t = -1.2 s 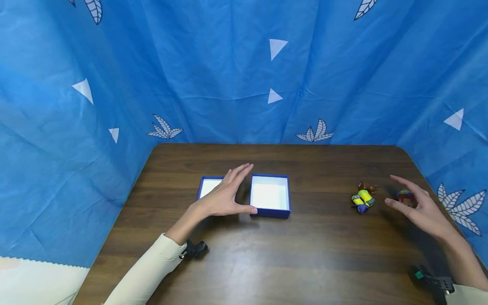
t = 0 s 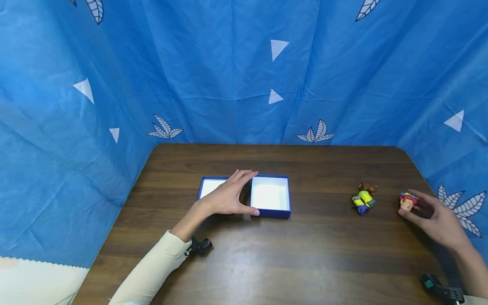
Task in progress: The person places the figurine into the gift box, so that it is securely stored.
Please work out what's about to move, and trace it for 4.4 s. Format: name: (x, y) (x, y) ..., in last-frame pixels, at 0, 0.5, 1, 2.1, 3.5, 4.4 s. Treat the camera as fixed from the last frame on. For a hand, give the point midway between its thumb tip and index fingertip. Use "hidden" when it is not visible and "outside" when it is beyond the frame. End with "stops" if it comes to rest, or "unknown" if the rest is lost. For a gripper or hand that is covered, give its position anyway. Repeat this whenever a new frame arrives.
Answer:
red-haired doll figurine: (408, 202) (398, 197) (380, 190) (348, 185) (296, 177) (270, 185)
right hand: (407, 200) (398, 197) (385, 193) (351, 188) (298, 180) (270, 189)

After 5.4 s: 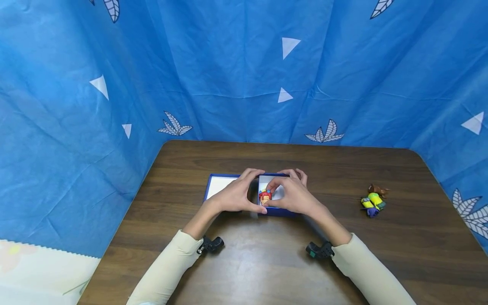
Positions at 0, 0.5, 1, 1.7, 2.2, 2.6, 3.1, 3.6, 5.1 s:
right hand: (266, 200) (267, 202) (266, 199) (283, 186) (309, 189) (335, 191) (367, 190) (383, 188) (379, 201)

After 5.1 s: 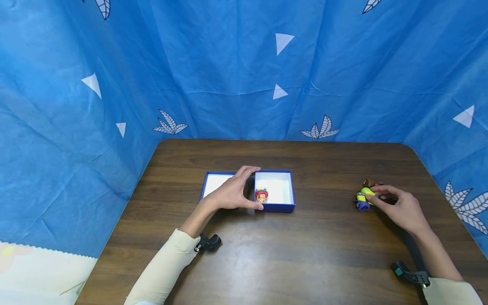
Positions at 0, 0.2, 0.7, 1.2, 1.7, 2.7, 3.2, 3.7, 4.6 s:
yellow minion figurine in green: (368, 193) (368, 191) (368, 183) (356, 177) (351, 176) (353, 177) (353, 175) (349, 178) (342, 176)
right hand: (374, 195) (375, 194) (374, 184) (362, 177) (357, 176) (354, 175) (352, 176) (352, 178) (345, 177)

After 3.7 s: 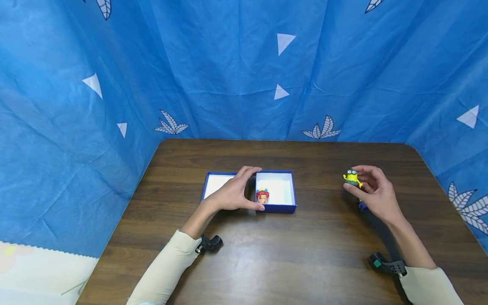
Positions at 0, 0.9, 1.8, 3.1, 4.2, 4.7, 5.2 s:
yellow minion figurine in green: (352, 179) (344, 177) (312, 174) (280, 180) (275, 197) stops
right hand: (354, 179) (347, 178) (314, 174) (281, 182) (276, 199) stops

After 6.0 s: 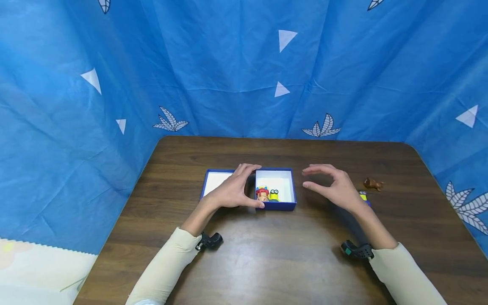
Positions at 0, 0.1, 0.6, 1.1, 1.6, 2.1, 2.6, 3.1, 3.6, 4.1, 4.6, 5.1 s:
yellow minion figurine in blue cape: (364, 198) (364, 198) (364, 198) (364, 198) (362, 200) (361, 199) (358, 192) (353, 191) (345, 189) (329, 185) (310, 181) (294, 176)
right hand: (306, 179) (313, 181) (352, 189) (367, 198) (363, 199) (362, 201) (360, 194) (354, 192) (346, 190) (329, 186) (310, 182) (294, 177)

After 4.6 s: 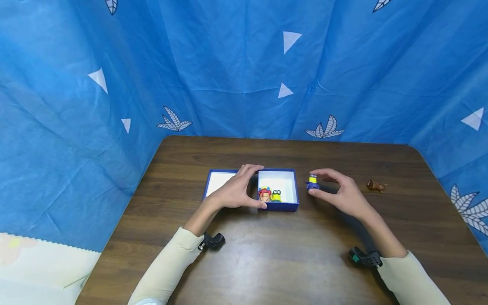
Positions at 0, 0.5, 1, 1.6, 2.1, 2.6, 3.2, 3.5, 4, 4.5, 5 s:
yellow minion figurine in blue cape: (313, 182) (297, 177) (287, 179) (287, 184) (288, 190) (287, 194) stops
right hand: (312, 183) (296, 177) (286, 180) (285, 186) (285, 192) (285, 197) (283, 193) (288, 183) (316, 179) (356, 180) (376, 182)

